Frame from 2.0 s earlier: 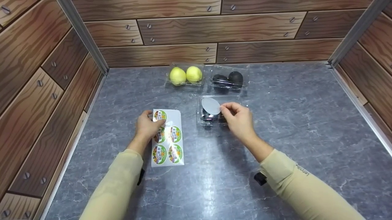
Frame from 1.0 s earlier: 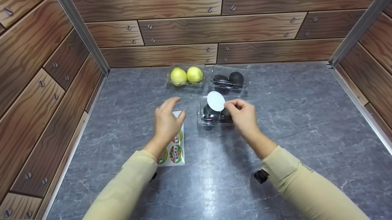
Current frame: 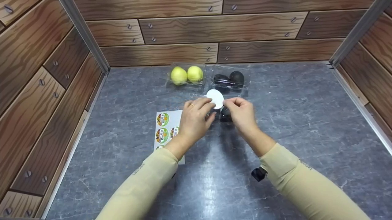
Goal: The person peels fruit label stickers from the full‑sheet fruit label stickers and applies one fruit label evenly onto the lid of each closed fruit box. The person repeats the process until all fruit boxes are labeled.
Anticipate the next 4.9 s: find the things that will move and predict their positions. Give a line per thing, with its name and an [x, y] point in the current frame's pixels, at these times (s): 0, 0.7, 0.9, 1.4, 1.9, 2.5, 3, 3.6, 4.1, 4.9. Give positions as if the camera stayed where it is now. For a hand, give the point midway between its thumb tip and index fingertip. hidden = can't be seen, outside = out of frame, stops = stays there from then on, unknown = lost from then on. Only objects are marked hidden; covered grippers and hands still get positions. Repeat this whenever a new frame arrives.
left hand: [220, 112] [221, 112] [220, 113] [217, 109] [214, 103] [215, 99] [219, 98] [219, 98] [216, 98] [218, 103]
right hand: [228, 106] [227, 108] [226, 108] [226, 104] [229, 103] [229, 102] [229, 99] [228, 102] [231, 102] [237, 103]

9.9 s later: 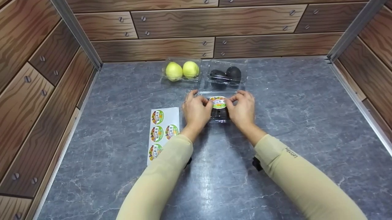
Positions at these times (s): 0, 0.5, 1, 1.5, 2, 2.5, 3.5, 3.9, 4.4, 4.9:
left hand: [215, 107] [215, 107] [214, 104] [210, 95] [210, 96] stops
right hand: [233, 105] [233, 105] [234, 99] [237, 94] [236, 94] [234, 96] stops

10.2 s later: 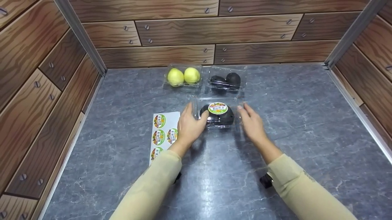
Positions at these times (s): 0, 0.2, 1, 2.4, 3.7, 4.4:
round fruit label sticker: [218, 108] [218, 108] [218, 108] [237, 108] [268, 100] [276, 94]
clear plastic box of avocados: [218, 114] [218, 114] [219, 114] [236, 114] [267, 106] [274, 100]
left hand: [204, 110] [203, 111] [207, 115] [229, 117] [258, 107] [267, 101]
right hand: [247, 108] [250, 111] [248, 116] [268, 117] [298, 108] [305, 104]

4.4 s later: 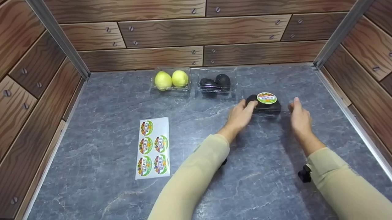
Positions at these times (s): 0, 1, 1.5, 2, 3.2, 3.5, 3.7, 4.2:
left hand: [257, 105] [255, 97] [256, 97] [255, 96] [209, 81] [204, 82] stops
right hand: [295, 106] [296, 98] [295, 99] [297, 101] [260, 81] [250, 83] [248, 86] [243, 88]

